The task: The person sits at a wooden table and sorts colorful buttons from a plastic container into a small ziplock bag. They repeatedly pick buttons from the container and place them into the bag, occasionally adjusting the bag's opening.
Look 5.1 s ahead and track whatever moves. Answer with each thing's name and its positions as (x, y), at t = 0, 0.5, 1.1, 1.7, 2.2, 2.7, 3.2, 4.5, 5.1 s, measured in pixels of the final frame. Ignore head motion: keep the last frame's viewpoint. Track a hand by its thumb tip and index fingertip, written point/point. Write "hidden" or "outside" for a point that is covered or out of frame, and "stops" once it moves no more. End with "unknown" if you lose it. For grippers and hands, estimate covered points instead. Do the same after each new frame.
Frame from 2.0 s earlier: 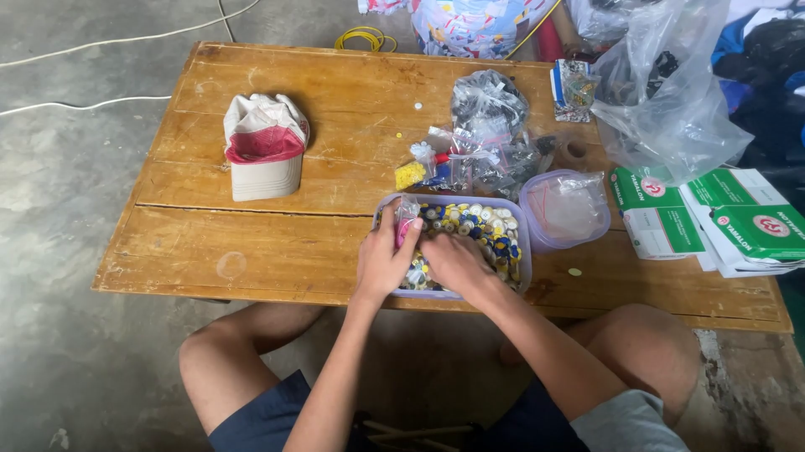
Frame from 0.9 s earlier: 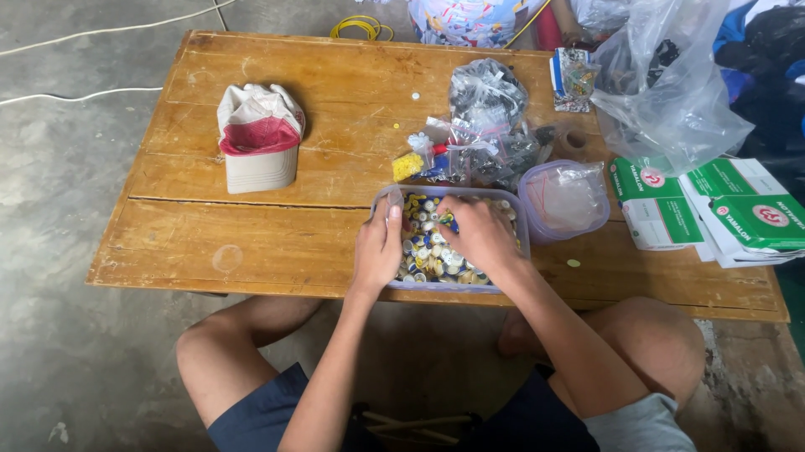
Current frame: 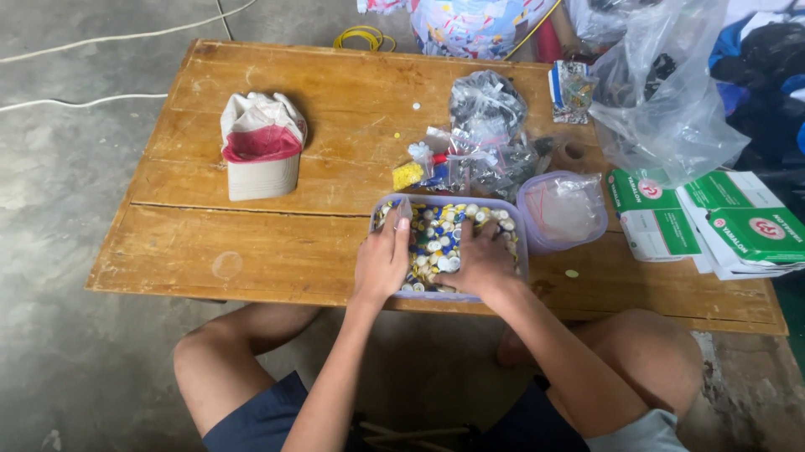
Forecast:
left hand: (403, 221)/(405, 219) (403, 221)/(406, 219) (403, 220)/(407, 216) (405, 221)/(408, 212) (388, 210)/(405, 198) (399, 215)/(412, 204) (401, 216)/(414, 213) (409, 216)/(418, 211) (403, 217)/(410, 206)
right hand: (432, 278)/(470, 227) (428, 265)/(446, 225) (431, 269)/(429, 226) (428, 238)/(433, 216) (427, 236)/(420, 211) (441, 231)/(431, 208) (479, 223)/(471, 210) (429, 233)/(439, 231) (451, 243)/(421, 219)

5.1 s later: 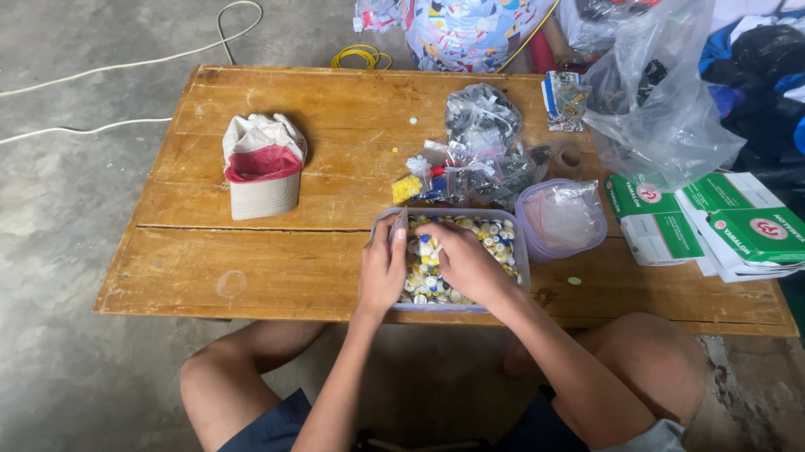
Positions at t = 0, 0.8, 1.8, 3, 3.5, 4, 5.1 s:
small ziplock bag of pink buttons: (399, 227) (398, 239) (406, 235) (411, 237) (413, 240) (443, 244) (418, 223)
left hand: (399, 231)/(406, 220) (412, 237)/(411, 233) (414, 238)/(426, 259) (420, 239)/(422, 272) (425, 233)/(430, 270) (446, 225)/(460, 261) (420, 220)/(433, 258)
right hand: (447, 255)/(417, 233) (481, 252)/(489, 232) (446, 230)/(431, 220) (487, 240)/(490, 226) (471, 256)/(489, 234) (465, 261)/(469, 260) (436, 235)/(434, 242)

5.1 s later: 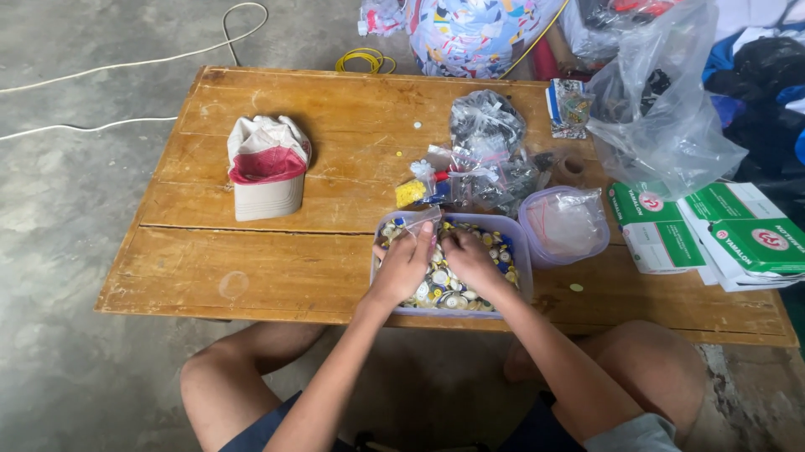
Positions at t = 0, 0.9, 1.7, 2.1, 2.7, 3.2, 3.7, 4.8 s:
small ziplock bag of pink buttons: (424, 226) (395, 225) (373, 227) (384, 228) (392, 235) (391, 234) (392, 233) (397, 231)
left hand: (426, 223)/(438, 261) (404, 224)/(419, 223) (370, 225)/(395, 220) (388, 226)/(408, 227) (376, 230)/(400, 213) (370, 230)/(396, 212) (374, 227)/(397, 213) (379, 222)/(404, 221)
right hand: (440, 238)/(438, 244) (443, 242)/(420, 221) (405, 292)/(398, 269) (431, 279)/(421, 267) (443, 270)/(434, 248) (404, 304)/(409, 256) (411, 304)/(407, 269) (436, 263)/(430, 248)

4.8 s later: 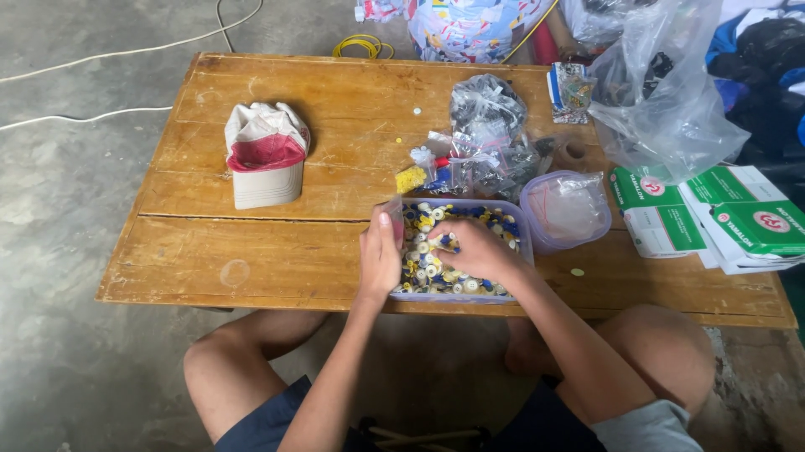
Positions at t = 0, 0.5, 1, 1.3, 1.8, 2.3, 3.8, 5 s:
small ziplock bag of pink buttons: (395, 220) (402, 217) (427, 231) (429, 233) (420, 236) (409, 244) (374, 242) (349, 243)
left hand: (376, 211)/(401, 210) (396, 212)/(404, 206) (429, 232)/(433, 230) (420, 228)/(432, 259) (422, 226)/(434, 233) (381, 219)/(423, 221) (355, 229)/(380, 217) (342, 235)/(357, 228)
right hand: (435, 252)/(429, 237) (427, 259)/(426, 246) (426, 256)/(429, 248) (427, 253)/(430, 247) (431, 258)/(430, 249) (431, 252)/(430, 250) (426, 251)/(417, 242) (406, 249)/(409, 242)

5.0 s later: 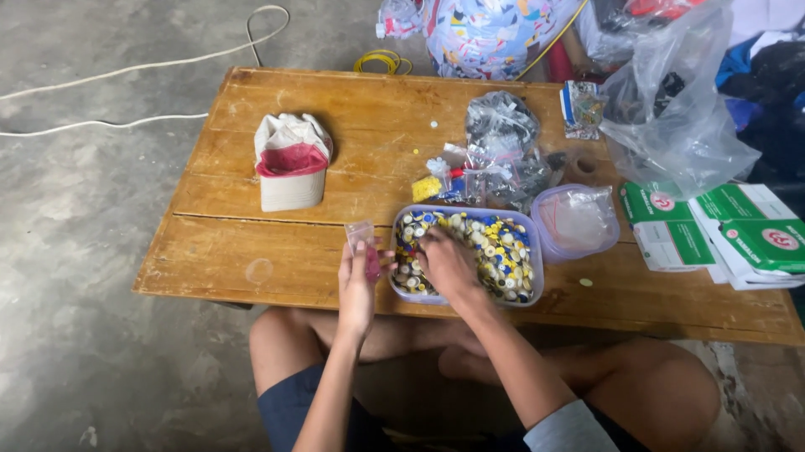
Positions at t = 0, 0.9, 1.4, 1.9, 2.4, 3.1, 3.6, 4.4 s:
small ziplock bag of pink buttons: (365, 250) (393, 223) (394, 224) (412, 231) (422, 227) stops
left hand: (358, 242)/(372, 236) (389, 227)/(393, 208) (386, 229)/(391, 207) (417, 232)/(413, 206) (423, 232)/(430, 215) (418, 227)/(423, 217) (416, 229)/(415, 211) (420, 230)/(419, 209)
right hand: (418, 259)/(422, 252) (407, 251)/(405, 229) (424, 263)/(425, 265) (445, 267)/(439, 255) (466, 290)/(472, 295) (444, 289)/(444, 295) (437, 270)/(430, 259) (428, 263)/(430, 235)

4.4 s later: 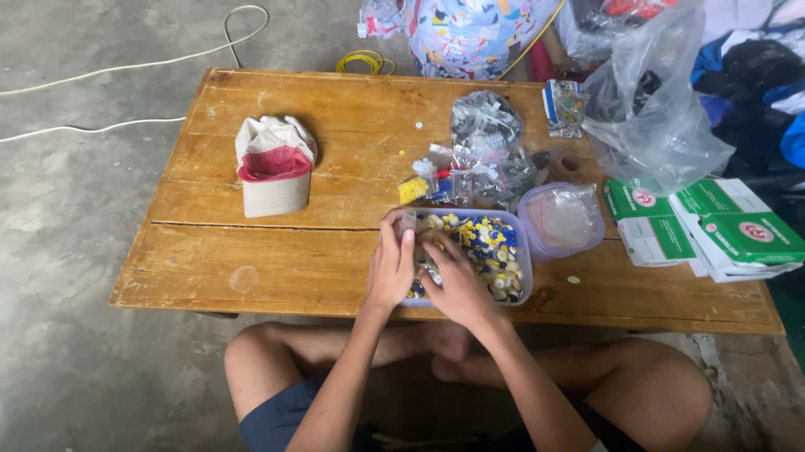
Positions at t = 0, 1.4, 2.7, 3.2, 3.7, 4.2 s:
small ziplock bag of pink buttons: (405, 226) (416, 231) (423, 236) (422, 240) (419, 236) (419, 233)
left hand: (408, 232)/(406, 210) (420, 232)/(424, 210) (434, 240)/(428, 217) (442, 246)/(426, 217) (426, 236)/(423, 223) (424, 235)/(422, 221)
right hand: (417, 265)/(418, 237) (439, 255)/(434, 250) (456, 246)/(451, 232) (458, 251)/(445, 243) (456, 258)/(452, 246) (460, 244)/(457, 243)

